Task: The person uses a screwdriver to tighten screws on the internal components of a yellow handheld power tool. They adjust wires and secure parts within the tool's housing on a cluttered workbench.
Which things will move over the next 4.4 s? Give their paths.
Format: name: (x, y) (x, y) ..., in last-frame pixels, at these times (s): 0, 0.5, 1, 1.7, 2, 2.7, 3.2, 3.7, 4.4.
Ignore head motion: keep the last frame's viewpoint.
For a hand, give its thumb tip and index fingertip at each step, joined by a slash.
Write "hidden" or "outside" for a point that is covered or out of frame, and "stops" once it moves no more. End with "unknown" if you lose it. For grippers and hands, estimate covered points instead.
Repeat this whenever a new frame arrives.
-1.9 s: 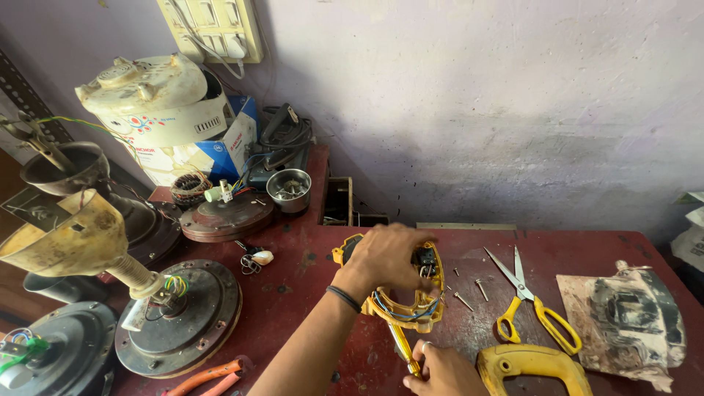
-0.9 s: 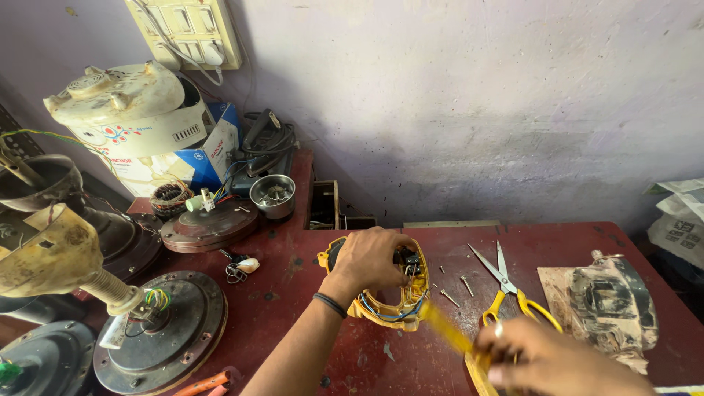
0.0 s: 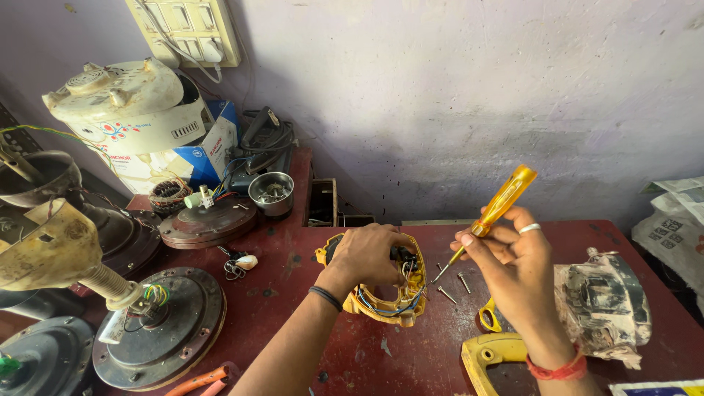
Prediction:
yellow-handled screwdriver: (494, 213) (420, 263) (411, 258) (407, 258) (444, 237) (432, 192) (426, 193) (423, 201) (420, 205)
left hand: (401, 286)/(411, 252) (390, 258)/(405, 239) (388, 257)/(403, 232) (388, 257)/(400, 234) (396, 255)/(404, 236) (406, 256)/(409, 248) stops
right hand: (470, 240)/(482, 223) (408, 288)/(421, 288) (406, 283)/(420, 283) (403, 277)/(421, 286) (424, 254)/(430, 260) (416, 205)/(422, 196) (407, 206)/(420, 201) (394, 212)/(430, 212) (408, 196)/(411, 164)

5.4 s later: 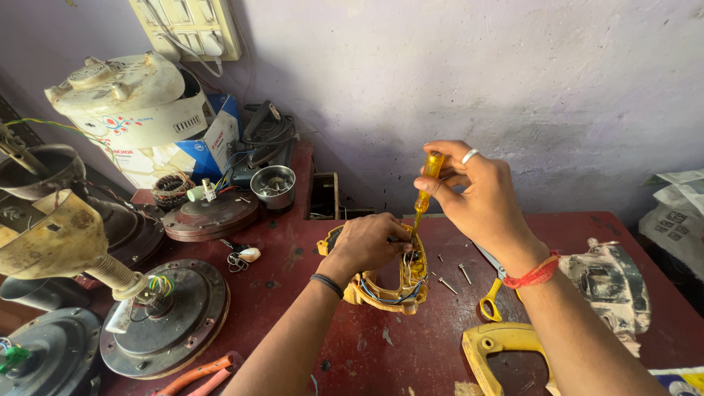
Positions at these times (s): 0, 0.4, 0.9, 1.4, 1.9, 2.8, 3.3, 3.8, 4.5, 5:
yellow-handled screwdriver: (426, 191) (425, 192) (429, 192) (427, 191) (431, 193) (428, 198) (441, 201) (424, 194) stops
right hand: (419, 181)/(424, 152) (419, 180)/(424, 150) (413, 182)/(426, 150) (430, 167)/(425, 145) (428, 171)/(439, 154) (424, 176)/(429, 158) (418, 174)/(460, 174) (413, 178)/(427, 160) (419, 176)/(422, 159) (417, 176)/(414, 147)

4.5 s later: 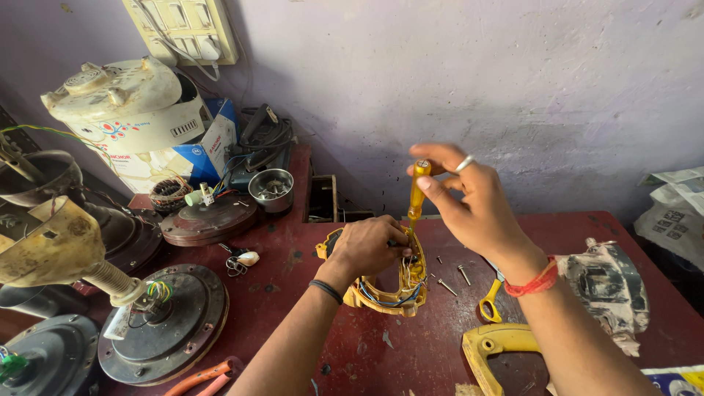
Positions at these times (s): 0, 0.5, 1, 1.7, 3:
right hand: (414, 180)/(416, 163) (412, 180)/(409, 151) (407, 179)/(404, 154) stops

